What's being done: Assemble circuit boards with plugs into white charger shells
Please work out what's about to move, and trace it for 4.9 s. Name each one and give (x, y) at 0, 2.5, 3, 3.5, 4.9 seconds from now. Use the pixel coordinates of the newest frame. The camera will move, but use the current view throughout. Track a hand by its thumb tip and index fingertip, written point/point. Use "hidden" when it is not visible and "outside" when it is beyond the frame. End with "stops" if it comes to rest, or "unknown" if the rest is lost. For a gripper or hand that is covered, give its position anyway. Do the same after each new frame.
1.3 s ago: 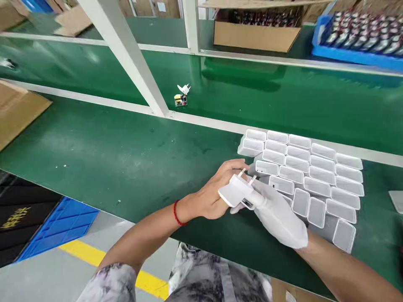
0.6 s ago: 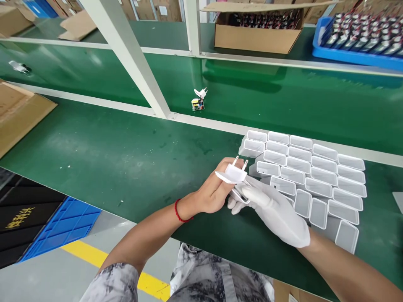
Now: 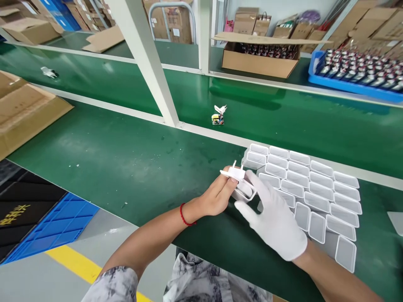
white charger shell with board and plug: (241, 185) hidden hidden (388, 144) hidden
white charger shell: hidden (252, 195) (246, 188) (243, 181) (242, 181)
left hand: (235, 177)/(245, 177) (249, 203)/(246, 191) (244, 193)/(240, 187) (244, 189)/(239, 182) (244, 186)/(240, 186)

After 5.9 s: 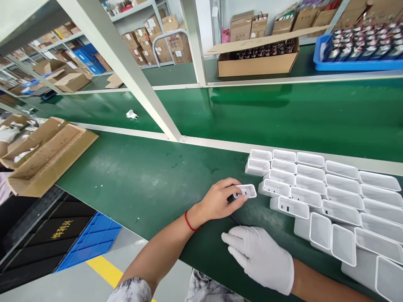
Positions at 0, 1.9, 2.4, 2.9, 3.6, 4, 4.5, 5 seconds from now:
white charger shell: (243, 192) (245, 195) (248, 193) (243, 191) (235, 178) (238, 178) stops
black tweezers: (237, 224) (237, 224) (237, 224) (237, 224) (250, 230) (259, 235) (264, 228) (258, 235)
left hand: (245, 197)/(243, 197) (254, 215)/(244, 195) (249, 203)/(245, 193) (242, 197)/(243, 192) (233, 185)/(235, 177) (234, 185)/(237, 177) stops

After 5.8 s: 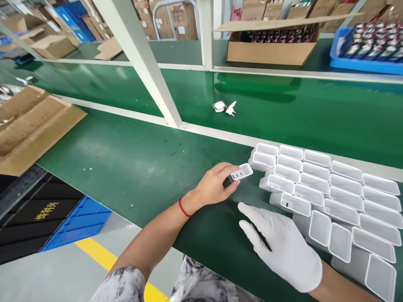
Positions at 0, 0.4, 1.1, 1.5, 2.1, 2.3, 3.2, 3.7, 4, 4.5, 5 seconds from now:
white charger shell: (241, 173) (237, 169) (232, 166) (238, 176) (232, 172) (230, 170) (245, 191) (250, 197) (251, 199) (251, 201) (252, 192)
circuit board with white plug: (224, 107) (224, 107) (224, 107) (254, 113) (307, 160) (315, 186) (272, 207) (266, 205) (265, 205) (263, 206) (255, 187)
black tweezers: (260, 236) (249, 197) (244, 227) stops
left hand: (236, 180)/(241, 170) (233, 174)/(236, 167) (230, 174)/(232, 170) (232, 182)/(235, 178) (234, 181)/(232, 155) (234, 180)/(227, 153) (250, 205)/(252, 177) (253, 205)/(263, 184) (258, 212)/(267, 186) (257, 211)/(269, 189) (258, 209)/(253, 177)
right hand: (248, 216)/(239, 206) (243, 216)/(240, 211) (257, 131)/(256, 125) (247, 115)/(253, 114) (293, 177)/(299, 137) (317, 205)/(317, 155) (278, 213)/(272, 192) (278, 211)/(272, 188) (277, 210)/(270, 186) (274, 208)/(264, 190) (272, 213)/(281, 181)

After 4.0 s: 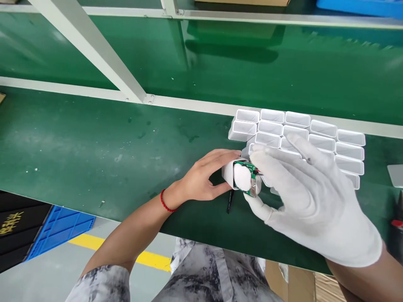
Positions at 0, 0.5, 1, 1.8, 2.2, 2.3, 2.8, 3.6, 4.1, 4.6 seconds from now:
white charger shell: (230, 174) (230, 175) (229, 166) (223, 190) (214, 190) (213, 189) (222, 199) (222, 200) (210, 192) (212, 185)
circuit board with white plug: (245, 177) (241, 176) (231, 159) (203, 176) (198, 180) (195, 178) (188, 201) hidden (180, 173) (181, 157)
left hand: (238, 185)/(247, 156) (238, 184)/(248, 160) (238, 182)/(231, 149) (226, 179)/(235, 152) (225, 182)/(234, 157) (223, 181)/(230, 156) (221, 189)/(226, 168) (220, 182)/(225, 166) (217, 163)/(218, 154) (219, 154)/(220, 151)
right hand: (257, 181)/(248, 157) (254, 179)/(242, 162) (251, 185)/(260, 148) (234, 181)/(219, 174) (219, 180)/(225, 191) (221, 178)/(226, 191) (225, 170)/(230, 193) (226, 169)/(219, 185) (228, 168)/(214, 179) (228, 170)/(227, 170)

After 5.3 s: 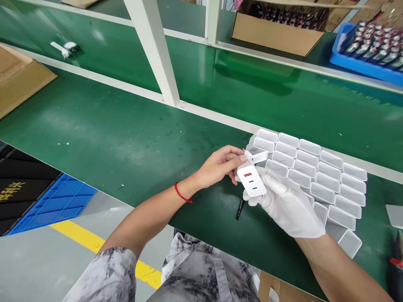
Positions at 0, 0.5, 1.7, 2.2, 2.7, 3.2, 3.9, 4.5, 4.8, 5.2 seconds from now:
white charger shell: (251, 180) (252, 175) outside outside outside outside hidden hidden hidden hidden
circuit board with white plug: (256, 157) (270, 147) (363, 87) (363, 87) (363, 87) (363, 87) hidden hidden hidden hidden
white charger shell: (285, 186) (285, 186) (285, 186) (285, 186) (257, 179) (235, 173) (232, 166) (236, 170) (229, 160) (215, 150)
black tweezers: (240, 209) (240, 209) (240, 209) (240, 209) (240, 209) (240, 209) (240, 209) (258, 181) (265, 182) (264, 184)
left hand: (253, 156)/(245, 156) (252, 178)/(252, 157) (245, 184)/(244, 181) (243, 182)/(240, 179) (245, 185)/(247, 175) (243, 184)/(245, 164) (241, 177)/(237, 153) (252, 189)/(246, 166) (251, 179)/(244, 163) (232, 168)/(237, 153)
right hand: (259, 171)/(244, 171) (256, 177)/(256, 164) unknown

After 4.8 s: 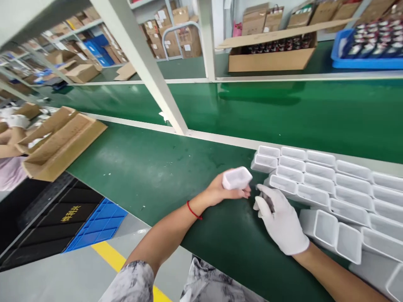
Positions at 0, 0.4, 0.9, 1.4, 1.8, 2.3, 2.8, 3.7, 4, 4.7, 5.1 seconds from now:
white charger shell: (237, 179) (223, 170) (226, 177) (230, 181) (231, 181) (230, 181) (230, 181) (230, 181) (230, 181) (235, 184) (231, 178)
black tweezers: (267, 200) (266, 203) (264, 206) (255, 201) (254, 200) (254, 199) (254, 200) (254, 200) (255, 200) (254, 204) (254, 206)
left hand: (248, 197)/(246, 181) (231, 187)/(237, 173) (237, 194)/(244, 180) (242, 199)/(250, 189) (242, 200)/(251, 189) (242, 200)/(251, 189) (243, 200)/(250, 189) (243, 199)/(250, 189) (243, 200)/(250, 190) (246, 202)/(251, 190) (240, 197)/(244, 183)
right hand: (261, 196)/(257, 187) (261, 199)/(250, 193) (261, 202)/(251, 192) (257, 200)/(249, 195) (257, 199)/(249, 195) (257, 199)/(250, 194) (258, 199)/(249, 195) (258, 198)/(249, 196) (257, 199)/(249, 197) (254, 200)/(248, 195) (252, 202)/(251, 201)

